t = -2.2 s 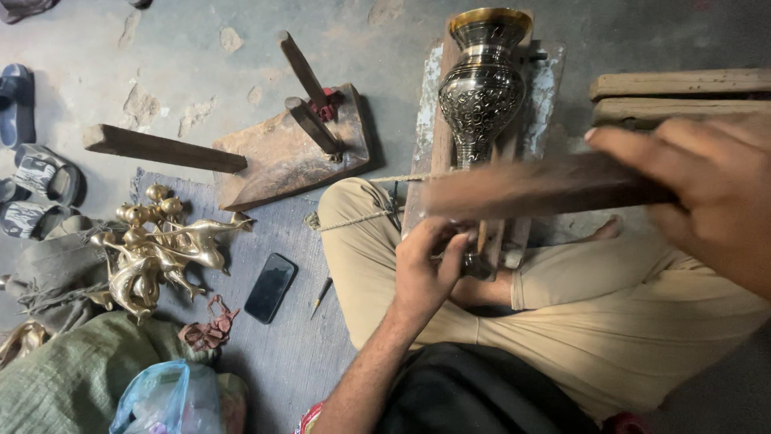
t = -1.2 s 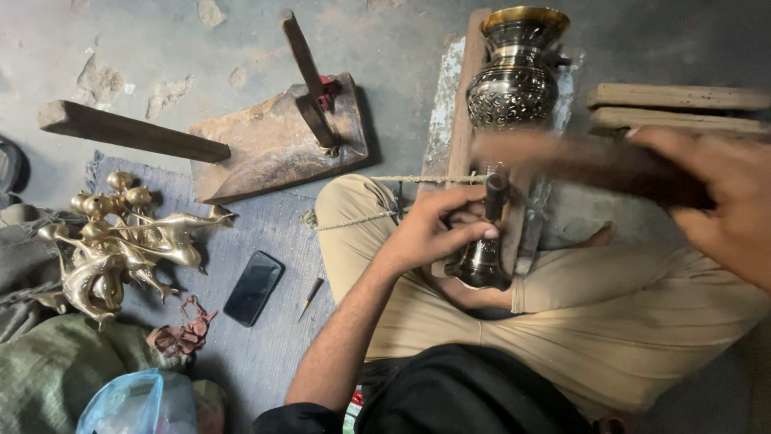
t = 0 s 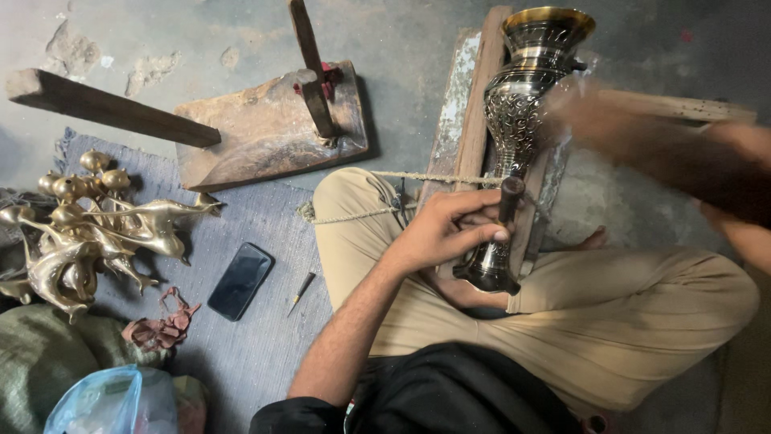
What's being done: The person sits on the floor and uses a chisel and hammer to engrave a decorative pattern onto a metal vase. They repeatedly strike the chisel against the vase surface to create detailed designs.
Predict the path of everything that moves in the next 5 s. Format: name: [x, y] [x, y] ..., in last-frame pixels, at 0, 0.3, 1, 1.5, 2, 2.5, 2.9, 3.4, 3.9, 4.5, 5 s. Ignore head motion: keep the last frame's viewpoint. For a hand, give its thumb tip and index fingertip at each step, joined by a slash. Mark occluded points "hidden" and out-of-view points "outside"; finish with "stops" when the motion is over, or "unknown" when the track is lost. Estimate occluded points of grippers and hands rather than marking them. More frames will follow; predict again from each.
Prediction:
wooden mallet stick: [663, 147] [628, 170] [541, 228] [674, 222] [610, 201] [643, 190] [682, 193] [583, 221] [636, 212] [598, 224] [591, 245]
dark-handled engraving chisel: [508, 205] [509, 200] [512, 164] [539, 185] [526, 184] [522, 188] [520, 185] [515, 201] [515, 200] [514, 201] [508, 223]
left hand: [499, 234]/[506, 193] [497, 233]/[502, 194] [507, 211]/[506, 165] [516, 214]/[532, 175] [504, 218]/[519, 177] [503, 220]/[520, 175] [499, 218]/[517, 176] [493, 230]/[508, 191] [492, 232]/[508, 193] [493, 231]/[511, 193] [485, 250]/[503, 216]
right hand: [694, 203]/[689, 156] [701, 213]/[687, 148] [521, 285]/[536, 260] [611, 233]/[633, 240] [606, 250]/[632, 236] [599, 255]/[627, 224] [612, 250]/[634, 236] [594, 262]/[622, 252] [582, 259]/[610, 237] [591, 268]/[622, 241] [597, 290]/[638, 254]

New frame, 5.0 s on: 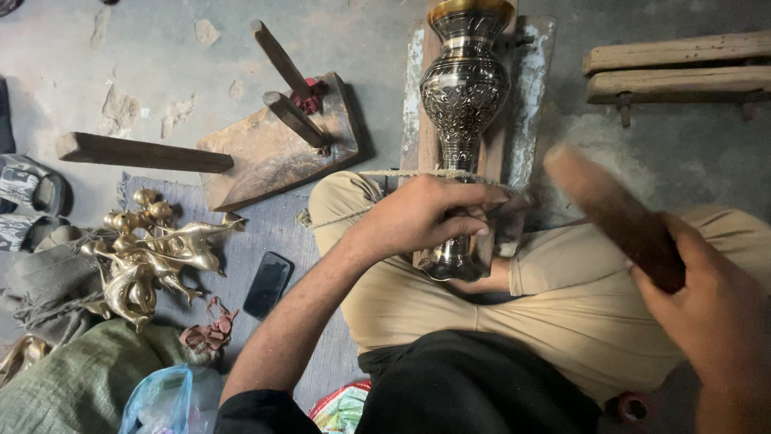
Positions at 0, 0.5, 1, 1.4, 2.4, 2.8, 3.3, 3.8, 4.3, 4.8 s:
wooden mallet stick: [617, 217] [615, 220] [680, 221] [666, 233] [605, 229] [668, 230] [725, 238] [722, 249] [664, 234] [533, 271]
dark-handled engraving chisel: [506, 205] [515, 201] [516, 203] [515, 205] [511, 221] [519, 216] [525, 220] [524, 222] [524, 216] [430, 166]
left hand: [484, 235]/[500, 199] [491, 232]/[510, 192] [491, 236]/[511, 196] [491, 235]/[512, 196] [483, 247]/[505, 214] [492, 245]/[515, 210] [494, 248]/[519, 213] [497, 250]/[522, 215] [497, 246]/[521, 211] [441, 199]/[439, 163]
right hand: [630, 266]/[673, 220] [621, 272]/[651, 242] [624, 272]/[650, 260] [634, 269]/[658, 261] [628, 281]/[663, 231] [673, 267]/[694, 239] [677, 275]/[699, 265] [702, 293]/[712, 258] [696, 278]/[722, 253] [569, 308]/[568, 251]

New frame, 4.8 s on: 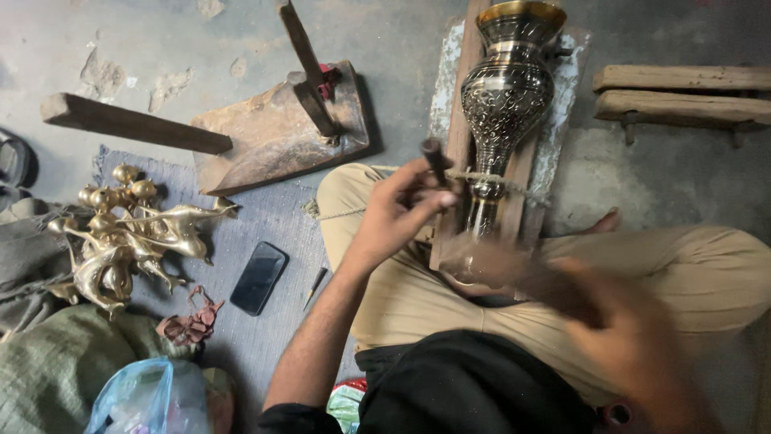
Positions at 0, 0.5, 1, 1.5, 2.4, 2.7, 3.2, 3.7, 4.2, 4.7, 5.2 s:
wooden mallet stick: [530, 277] [578, 226] [703, 196] [703, 200] [746, 188] [680, 203] [620, 192] [669, 184] [621, 196] [674, 196] [706, 197]
dark-handled engraving chisel: [438, 166] [509, 172] [539, 183] [540, 187] [538, 194] [536, 189] [527, 192] [517, 195] stops
left hand: [447, 200]/[448, 164] [502, 215]/[503, 171] [515, 217]/[530, 175] [515, 222]/[533, 180] [514, 227]/[537, 186] [515, 222]/[533, 182] [508, 227]/[518, 182] [497, 228]/[509, 186] stops
right hand: [562, 315]/[566, 260] [538, 287]/[550, 259] [634, 257]/[663, 241] [659, 247]/[703, 218] [695, 260]/[713, 227] [697, 255]/[706, 221] [667, 246]/[666, 194] [640, 233]/[654, 220] [663, 240]/[669, 205] [668, 239]/[689, 194] [677, 240]/[689, 208]

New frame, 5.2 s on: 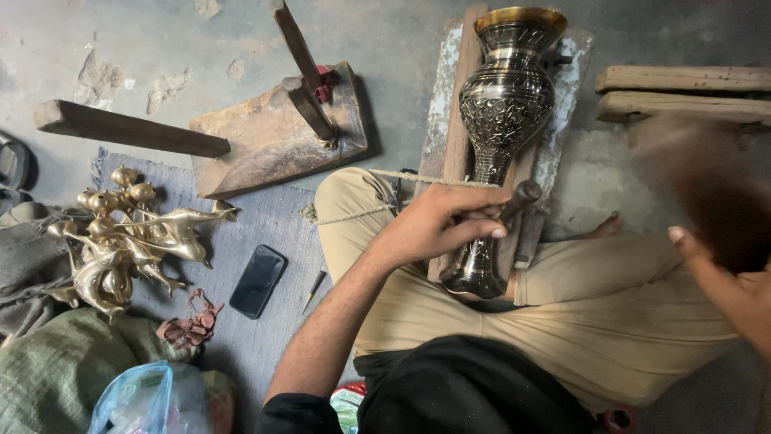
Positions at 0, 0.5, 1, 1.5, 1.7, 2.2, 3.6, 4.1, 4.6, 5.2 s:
wooden mallet stick: [711, 199] [679, 203] [737, 249] [727, 263] [724, 271] [638, 245] [569, 230] [609, 230] [582, 229] [551, 241]
dark-handled engraving chisel: [517, 204] [445, 210] hidden hidden hidden [461, 227] [481, 237] [483, 234] [478, 231] [427, 217]
left hand: [497, 232]/[509, 194] [464, 232]/[462, 188] outside/[369, 416] outside/[386, 404] [369, 407]/[384, 373] [474, 250]/[465, 218] [476, 261]/[485, 223] [474, 262]/[483, 226] [473, 258]/[480, 222] [443, 241]/[437, 214]
right hand: [681, 243]/[693, 210] [689, 246]/[715, 216] [684, 293]/[722, 277] [691, 323]/[727, 304] [685, 327]/[720, 311] [615, 293]/[651, 261] [635, 266]/[625, 209] [615, 262]/[634, 209] [645, 257]/[642, 210] [574, 276]/[594, 238]

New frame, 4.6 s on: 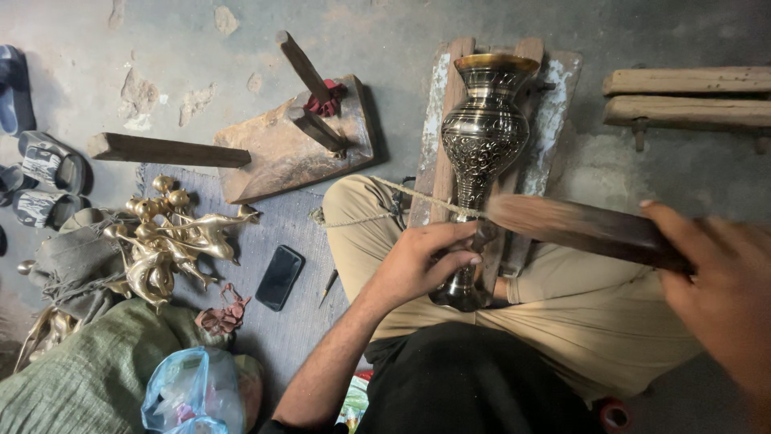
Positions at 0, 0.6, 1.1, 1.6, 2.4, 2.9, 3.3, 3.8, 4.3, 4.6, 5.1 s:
wooden mallet stick: [590, 231] [561, 241] [564, 237] [589, 236] [563, 184] [558, 192] [569, 200] [563, 213] [677, 213] [565, 206] [596, 211]
dark-handled engraving chisel: [481, 235] [434, 220] [452, 215] [449, 211] [480, 219] [469, 216] [472, 219] [475, 228] [483, 233] [469, 228] [478, 236]
left hand: [475, 261]/[483, 227] [449, 243]/[444, 216] [461, 243]/[456, 210] [458, 240]/[453, 205] [475, 243]/[470, 212] [467, 240]/[463, 211] [469, 243]/[465, 211] [472, 248]/[469, 218] [476, 253]/[474, 223] [474, 247]/[464, 217] [471, 250]/[467, 224]
right hand: [654, 261]/[651, 213] [583, 276]/[605, 238] [569, 276]/[599, 238] [580, 275]/[605, 244] [600, 223]/[609, 182] [620, 224]/[601, 170] [619, 234]/[611, 183] [635, 242]/[621, 188] [635, 242]/[643, 216] [626, 237]/[626, 186] [631, 231]/[634, 181]

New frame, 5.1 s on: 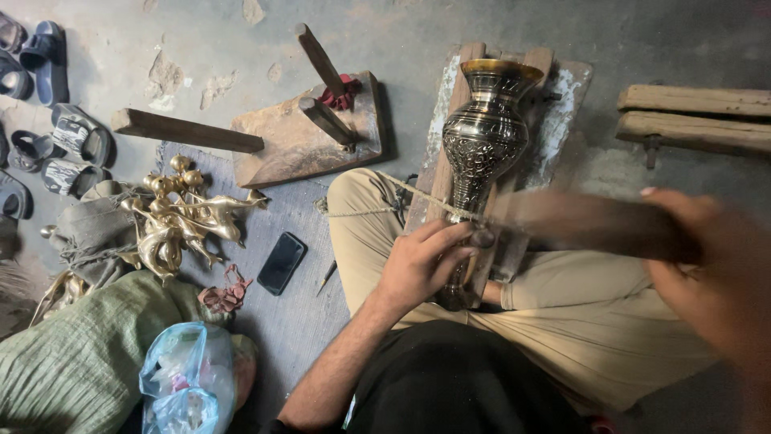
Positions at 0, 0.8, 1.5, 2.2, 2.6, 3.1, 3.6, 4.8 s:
wooden mallet stick: [600, 225] [622, 239] [625, 237] [458, 319] [495, 294] [606, 247] [693, 251] [635, 257]
dark-handled engraving chisel: [478, 240] [485, 237] [504, 237] [446, 220] [487, 209] [537, 222] [528, 225] [518, 223]
left hand: [471, 253]/[469, 227] [476, 255]/[476, 226] [489, 253]/[491, 226] [460, 249]/[451, 210] [490, 241]/[491, 199] [512, 247]/[529, 211] [501, 249]/[522, 215] [493, 246]/[515, 215]
right hand: [635, 249]/[642, 198] [638, 260]/[654, 207] [716, 282]/[705, 238] [505, 326]/[508, 293] [511, 316]/[527, 283] [586, 301]/[624, 260] [640, 299]/[683, 270] [661, 310]/[701, 272]

